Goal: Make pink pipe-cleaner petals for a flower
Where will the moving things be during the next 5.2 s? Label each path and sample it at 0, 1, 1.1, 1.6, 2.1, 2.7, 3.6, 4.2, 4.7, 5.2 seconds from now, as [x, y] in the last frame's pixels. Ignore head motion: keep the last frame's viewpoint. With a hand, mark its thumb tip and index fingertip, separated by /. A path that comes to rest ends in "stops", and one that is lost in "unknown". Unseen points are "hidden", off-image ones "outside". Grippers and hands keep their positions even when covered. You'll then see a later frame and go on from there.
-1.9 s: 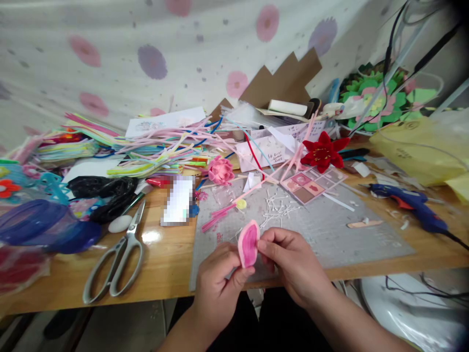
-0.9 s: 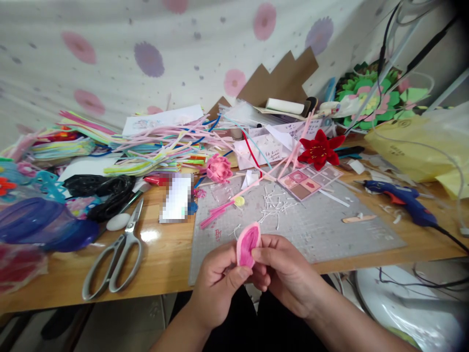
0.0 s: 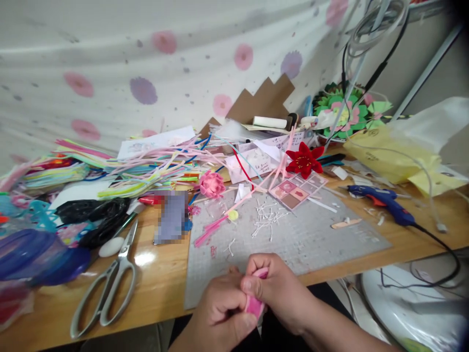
pink pipe-cleaner petal: [256, 292] [250, 269] [240, 263] [222, 239] [243, 217] [190, 239] [239, 206] [290, 179] [290, 182] [288, 183]
left hand: [258, 314]/[252, 333] [249, 296]/[250, 303] [245, 291]/[245, 301] [230, 263]/[234, 283] [244, 261]/[242, 287] [196, 222]/[198, 226] [246, 206]/[242, 209] [254, 195]/[248, 191] [233, 201]/[230, 201] [235, 204]/[233, 204]
right hand: [242, 285]/[255, 290] [242, 263]/[247, 282] [243, 259]/[241, 278] [224, 258]/[222, 274] [243, 226]/[241, 233] [232, 270]/[221, 267] [307, 186]/[298, 183] [292, 188]/[285, 172] [291, 185]/[288, 181] [298, 187]/[288, 183]

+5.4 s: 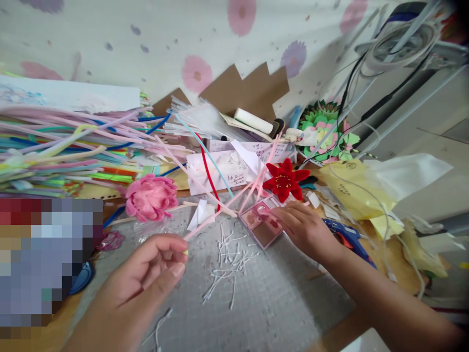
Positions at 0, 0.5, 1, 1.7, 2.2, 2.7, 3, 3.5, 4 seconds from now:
pink pipe-cleaner petal: [266, 212] [198, 267] [208, 288] [264, 211] [262, 211] [262, 208] [204, 267] [184, 294] [181, 267]
left hand: [183, 260]/[181, 252] [195, 282]/[207, 266] [208, 298]/[218, 295] [193, 263]/[193, 262] [194, 264]/[194, 262] [196, 266]/[198, 268] [205, 295]/[221, 275] [182, 279]/[192, 305] [194, 271]/[194, 251]
right hand: [280, 221]/[269, 215] [226, 309]/[214, 312] [215, 311]/[212, 295] [274, 210]/[270, 218] [275, 210]/[272, 218] [274, 209]/[273, 218] [226, 310]/[206, 295] [255, 244]/[243, 229] [266, 232]/[261, 212]

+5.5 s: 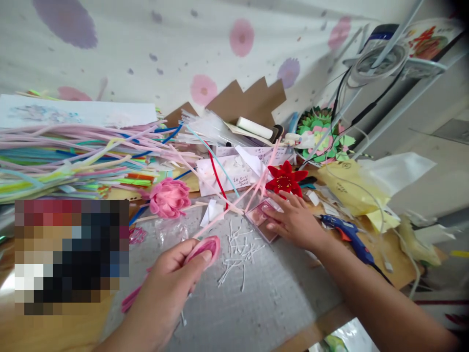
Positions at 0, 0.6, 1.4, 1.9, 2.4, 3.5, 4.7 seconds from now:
pink pipe-cleaner petal: [203, 251] [196, 264] [200, 254] [200, 248] [200, 256] [211, 234] [218, 253]
left hand: [210, 248]/[201, 274] [206, 257]/[197, 280] [206, 251]/[198, 273] [212, 246]/[198, 232] [195, 256]/[191, 258] [205, 253]/[206, 246] [218, 273]/[217, 269]
right hand: [268, 225]/[264, 213] [215, 307]/[205, 254] [268, 231]/[260, 216] [269, 228]/[264, 214] [207, 308]/[203, 253] [268, 228]/[263, 214] [235, 288]/[222, 239]

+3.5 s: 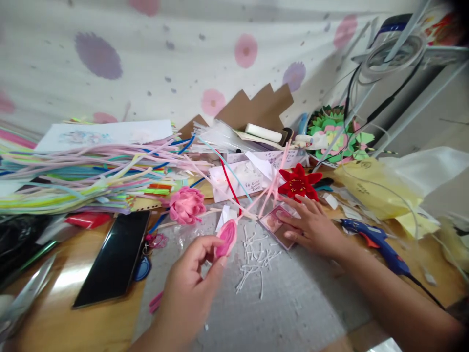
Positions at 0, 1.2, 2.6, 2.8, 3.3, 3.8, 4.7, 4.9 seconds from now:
pink pipe-cleaner petal: [226, 238] [234, 255] [172, 267] [186, 252] [217, 280] [187, 249] [178, 247] [178, 247]
bunch of short dark pink pipe cleaners: [157, 302] [157, 302] [157, 302] [157, 302] [157, 302] [157, 302] [157, 302] [156, 324]
left hand: [222, 256]/[222, 250] [236, 276]/[234, 272] [154, 287]/[161, 282] [169, 268]/[177, 264] [196, 309]/[203, 317] [164, 265]/[173, 264] [158, 307]/[160, 319] [154, 316]/[154, 319]
right hand: [283, 232]/[277, 217] [252, 292]/[238, 242] [304, 341]/[301, 325] [321, 324]/[307, 293] outside/[209, 273] [274, 258]/[249, 247] [287, 310]/[278, 302] [280, 304]/[272, 296]

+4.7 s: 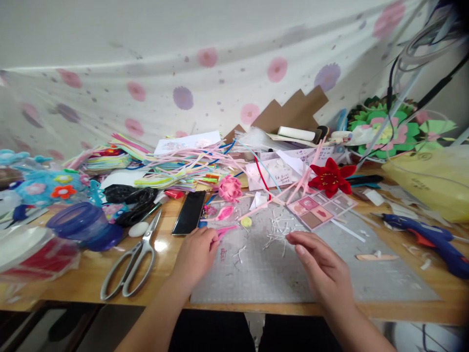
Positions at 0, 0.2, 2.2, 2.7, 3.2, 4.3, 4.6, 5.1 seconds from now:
bunch of short dark pink pipe cleaners: [224, 231] [216, 238] hidden [218, 245] stops
long pale pink pipe cleaner: [260, 206] [260, 206] [271, 199] [283, 127] hidden hidden hidden hidden
bundle of pastel yellow, green and pink pipe cleaners: [167, 180] [167, 180] [167, 180] [167, 180] [167, 180] [168, 178] [163, 172] [157, 172]
right hand: [298, 248]/[290, 240] [294, 245]/[287, 239] [281, 176]/[275, 176] [290, 153]/[290, 147] [254, 170]/[250, 170] [215, 178]/[217, 176] [197, 179]/[196, 178] [171, 183]/[174, 184]

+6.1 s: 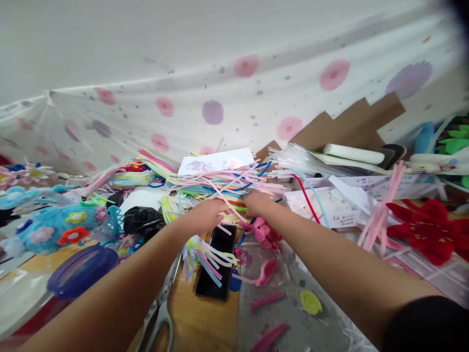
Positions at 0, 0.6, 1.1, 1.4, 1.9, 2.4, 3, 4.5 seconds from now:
bundle of bright multicolored pipe cleaners: [233, 206] [229, 188] [224, 183] [223, 183] [222, 182] [215, 181] [213, 200] [209, 190]
long dark pink pipe cleaner: hidden hidden hidden hidden hidden [257, 275] [257, 280] [298, 276]
left hand: [222, 215]/[232, 216] [226, 195]/[232, 183] [226, 190]/[226, 181] [226, 191]/[229, 182] [227, 190]/[228, 179] [219, 187]/[220, 177] [217, 213]/[210, 201] [210, 191]/[213, 187]
right hand: [243, 209]/[245, 204] [238, 183]/[241, 199] [235, 202]/[235, 196] [232, 196]/[231, 198] unknown

